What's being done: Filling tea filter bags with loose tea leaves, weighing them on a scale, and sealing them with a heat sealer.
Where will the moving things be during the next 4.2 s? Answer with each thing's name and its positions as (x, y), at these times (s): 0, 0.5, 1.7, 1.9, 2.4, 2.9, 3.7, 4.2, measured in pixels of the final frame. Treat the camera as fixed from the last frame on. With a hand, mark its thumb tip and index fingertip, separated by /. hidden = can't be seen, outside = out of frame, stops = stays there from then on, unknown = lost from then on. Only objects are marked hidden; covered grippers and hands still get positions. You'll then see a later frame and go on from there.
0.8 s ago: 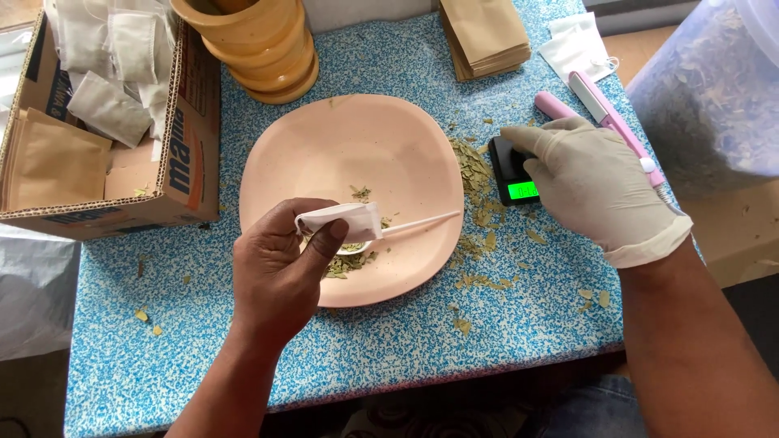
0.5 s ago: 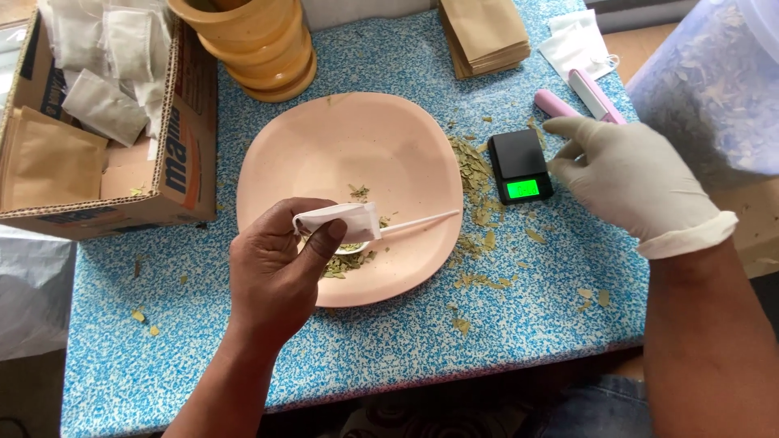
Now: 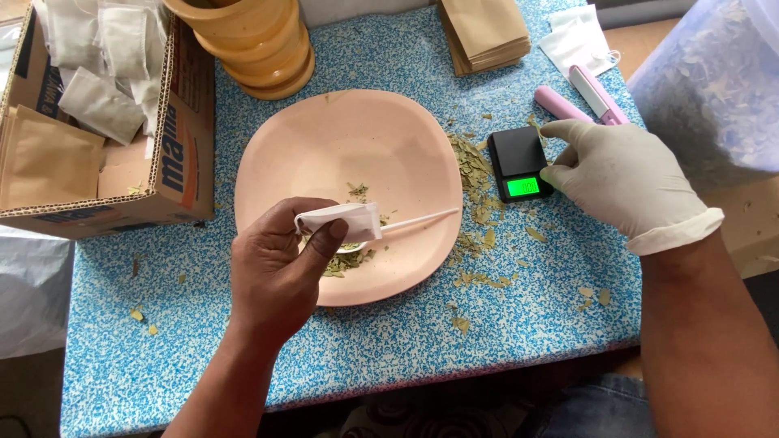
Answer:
white tea filter bag with leaves: (342, 224) (342, 225) (366, 229) (377, 223) (381, 213) (386, 204) (372, 229) (365, 225)
left hand: (343, 226)/(341, 210) (342, 226)/(342, 211) (365, 237)/(360, 230) (346, 228)/(336, 208) (354, 225)/(339, 214) (384, 254)/(384, 237) (350, 231)/(335, 203) (348, 227)/(326, 205)
right hand: (551, 173)/(543, 133) (553, 171)/(532, 132) (377, 240)/(364, 232) (381, 231)/(368, 221) (391, 229)/(384, 213) (391, 228)/(382, 205) (384, 247)/(379, 239) (386, 246)/(382, 228)

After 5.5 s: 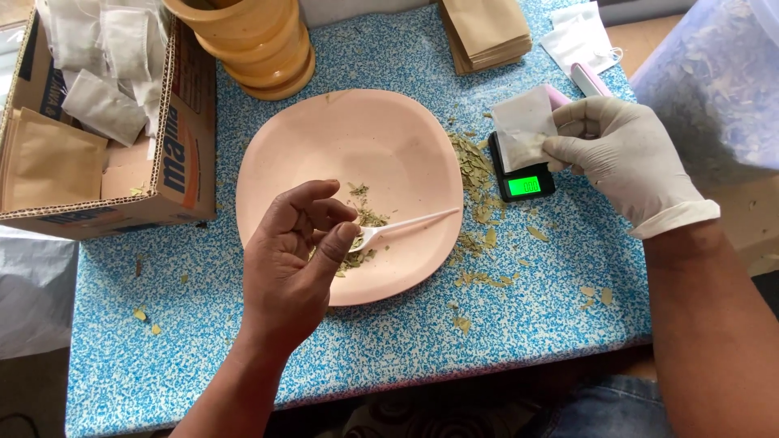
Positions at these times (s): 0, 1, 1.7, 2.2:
right hand: (540, 146)/(546, 129) (561, 130)/(552, 138) stops

